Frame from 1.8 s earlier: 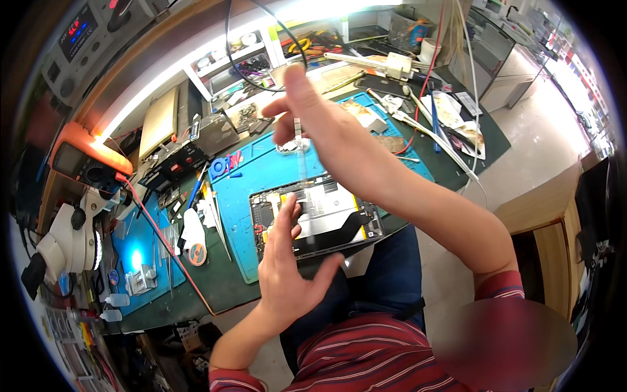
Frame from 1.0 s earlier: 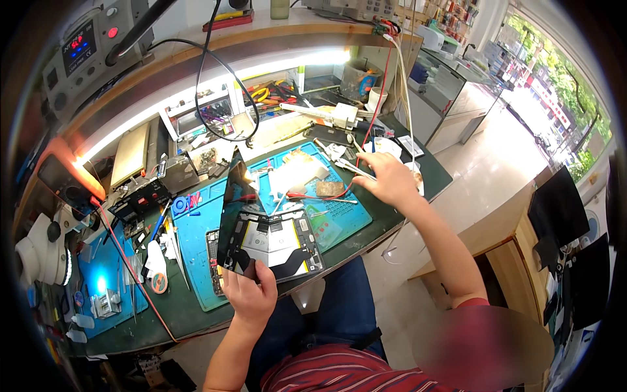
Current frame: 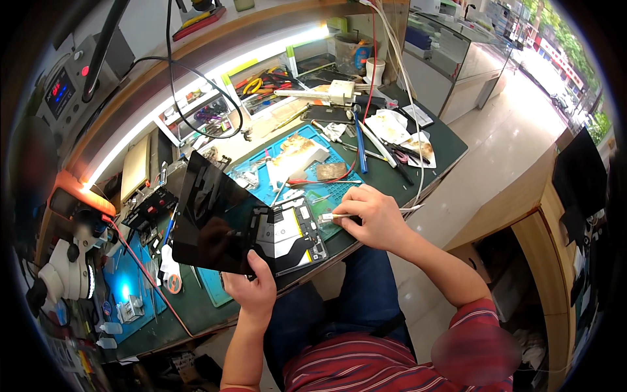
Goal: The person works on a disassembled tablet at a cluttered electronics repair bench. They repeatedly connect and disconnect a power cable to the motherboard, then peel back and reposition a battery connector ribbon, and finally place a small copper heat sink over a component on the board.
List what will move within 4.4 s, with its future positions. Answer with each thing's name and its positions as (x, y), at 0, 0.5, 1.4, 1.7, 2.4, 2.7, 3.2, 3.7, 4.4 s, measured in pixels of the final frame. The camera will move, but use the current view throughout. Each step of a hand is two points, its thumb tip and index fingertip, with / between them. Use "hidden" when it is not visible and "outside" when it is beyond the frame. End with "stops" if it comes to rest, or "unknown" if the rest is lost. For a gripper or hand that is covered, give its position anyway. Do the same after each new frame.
black tablet screen panel: (218, 218) (221, 220) (230, 221) stops
left hand: (248, 252)/(241, 238) (255, 253)/(242, 238) (260, 253)/(241, 232) stops
right hand: (340, 221)/(339, 216) (332, 224)/(333, 220) (334, 215)/(324, 188) (321, 225)/(311, 208) (335, 273)/(327, 270) (354, 291)/(348, 286) (352, 274)/(347, 270) stops

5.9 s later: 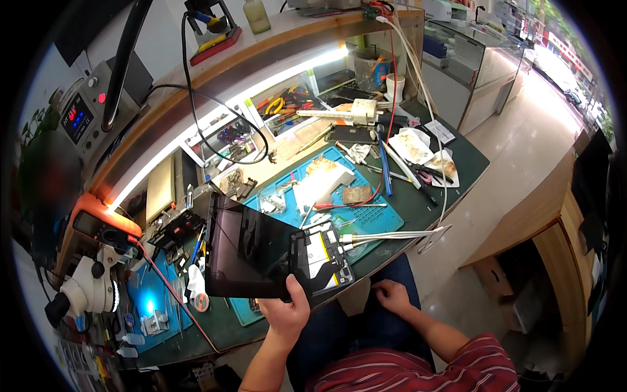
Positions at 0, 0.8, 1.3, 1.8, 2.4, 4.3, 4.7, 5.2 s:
black tablet screen panel: (253, 250) (252, 247) (280, 227) (300, 229) (288, 230) (287, 228) (288, 227) (304, 230)
left hand: (292, 275)/(282, 272) (295, 274)/(291, 266) (316, 293)/(264, 271) (281, 299)/(259, 271) (295, 305)/(265, 269) (289, 304)/(260, 271) (288, 302)/(260, 270) (290, 306)/(258, 277)
right hand: (378, 290)/(374, 287) (255, 200)/(248, 198) (266, 187)/(259, 198) (283, 184)/(272, 198) (273, 188)/(266, 200) (272, 187)/(266, 202) (274, 186)/(266, 201) (282, 181)/(273, 201)

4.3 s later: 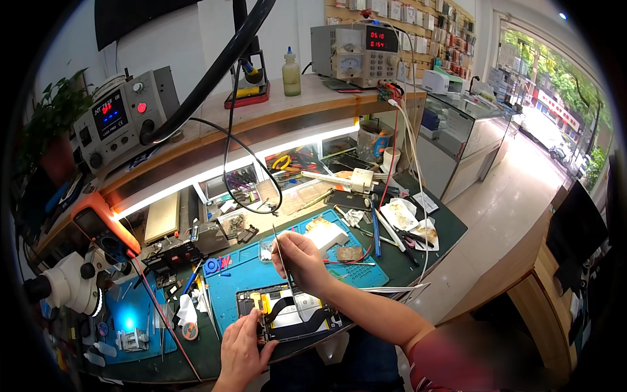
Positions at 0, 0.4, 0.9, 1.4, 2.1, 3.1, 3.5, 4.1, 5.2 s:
black tablet screen panel: (288, 274) (289, 274) (306, 278) (291, 280) (292, 279) (308, 276) (290, 275) (308, 276) (314, 275)
left hand: (276, 344)/(253, 310) (275, 343)/(254, 310) (278, 346)/(254, 315) (277, 346)/(253, 312) (276, 346)/(258, 313) (272, 347)/(263, 327) (268, 347)/(259, 330) (250, 332)/(249, 322) (249, 322)/(248, 310)
right hand: (280, 237)/(271, 249) (282, 236)/(272, 248) (293, 234)/(281, 249) (282, 237)/(271, 249) (281, 237)/(272, 249) (293, 231)/(280, 248) (282, 235)/(271, 249) (293, 233)/(283, 247) (299, 230)/(286, 246)

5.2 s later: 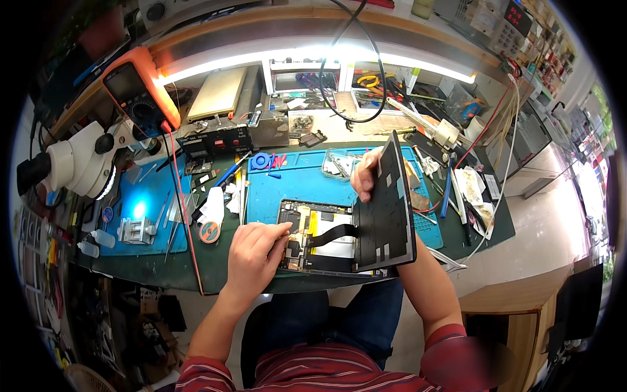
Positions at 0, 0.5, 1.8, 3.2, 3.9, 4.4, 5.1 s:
black tablet screen panel: (385, 211) (400, 212) (410, 208) (360, 204) (319, 203) (312, 205) (313, 207)
white multi-head power cable: (441, 258) (441, 258) (441, 258) (441, 258) (441, 258) (441, 258) (395, 233)
opened tablet body with battery: (331, 238) (333, 238) (331, 238) (329, 238) (363, 246) stops
left hand: (283, 238)/(289, 225) (285, 241)/(290, 225) (289, 243)/(293, 227) (295, 235)/(301, 220) (348, 280)/(330, 214) (316, 225)/(316, 214) (302, 221)/(297, 203)
right hand: (387, 154)/(365, 166) (405, 156)/(380, 163) (422, 140)/(403, 156) (368, 150)/(348, 167) (339, 143)/(322, 158) (392, 220)/(393, 212) (397, 245)/(383, 235)

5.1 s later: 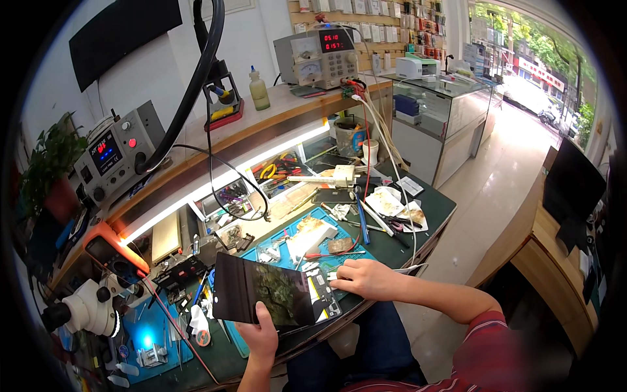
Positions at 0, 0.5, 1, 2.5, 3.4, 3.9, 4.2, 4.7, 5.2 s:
black tablet screen panel: (263, 291) (257, 292) (277, 266) (277, 268) (274, 268) (275, 269) (278, 268) (281, 360) (209, 327)
white multi-head power cable: (338, 277) (362, 258) stops
opened tablet body with battery: (318, 296) (318, 296) (318, 296) (318, 296) (318, 296) (318, 296) (318, 296) (318, 296) (284, 306)
left hand: (259, 304)/(251, 293) (263, 304)/(255, 285) (255, 310)/(247, 288) (268, 326)/(266, 301) (269, 317)/(267, 315) (270, 316)/(266, 313) (266, 314)/(262, 309) (258, 354)/(285, 345) (196, 330)/(198, 324)
right hand: (348, 285)/(332, 283) (287, 263)/(279, 244) (265, 229)/(258, 244) (265, 230)/(256, 248) (264, 231)/(256, 248) (265, 230)/(257, 248) (267, 228)/(259, 246) (286, 365)/(281, 372) (297, 338)/(288, 320)

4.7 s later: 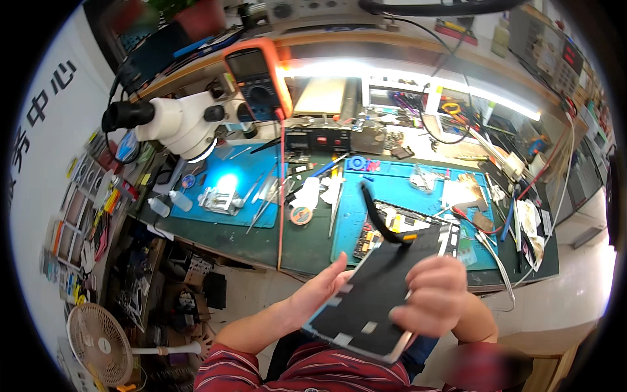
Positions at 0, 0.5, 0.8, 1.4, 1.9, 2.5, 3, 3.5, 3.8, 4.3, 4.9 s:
black tablet screen panel: (377, 292) (313, 208) (324, 209) (320, 204) (327, 201) stops
white multi-head power cable: (489, 248) (489, 248) (489, 248) (489, 248) (489, 248) (488, 247) (479, 256) (470, 259) (467, 259) stops
opened tablet body with battery: (402, 227) (408, 239) (411, 242) (409, 240) (411, 243) (411, 242) stops
left hand: (350, 268)/(375, 274) (297, 203)/(302, 197) (306, 202)/(311, 194) (303, 207)/(281, 176) (377, 277)/(391, 222) (370, 272)/(392, 217) (369, 272)/(393, 223) (365, 271)/(390, 223) (361, 269)/(387, 223) (360, 265)/(383, 220) (361, 264)/(388, 217)
right hand: (393, 305)/(390, 311) (407, 280)/(417, 258) (461, 268)/(469, 254) (401, 266)/(407, 244) (465, 246)/(471, 236) (488, 252)/(490, 247) (476, 260)/(479, 253) (466, 266)/(469, 261) (463, 264)/(466, 261) stops

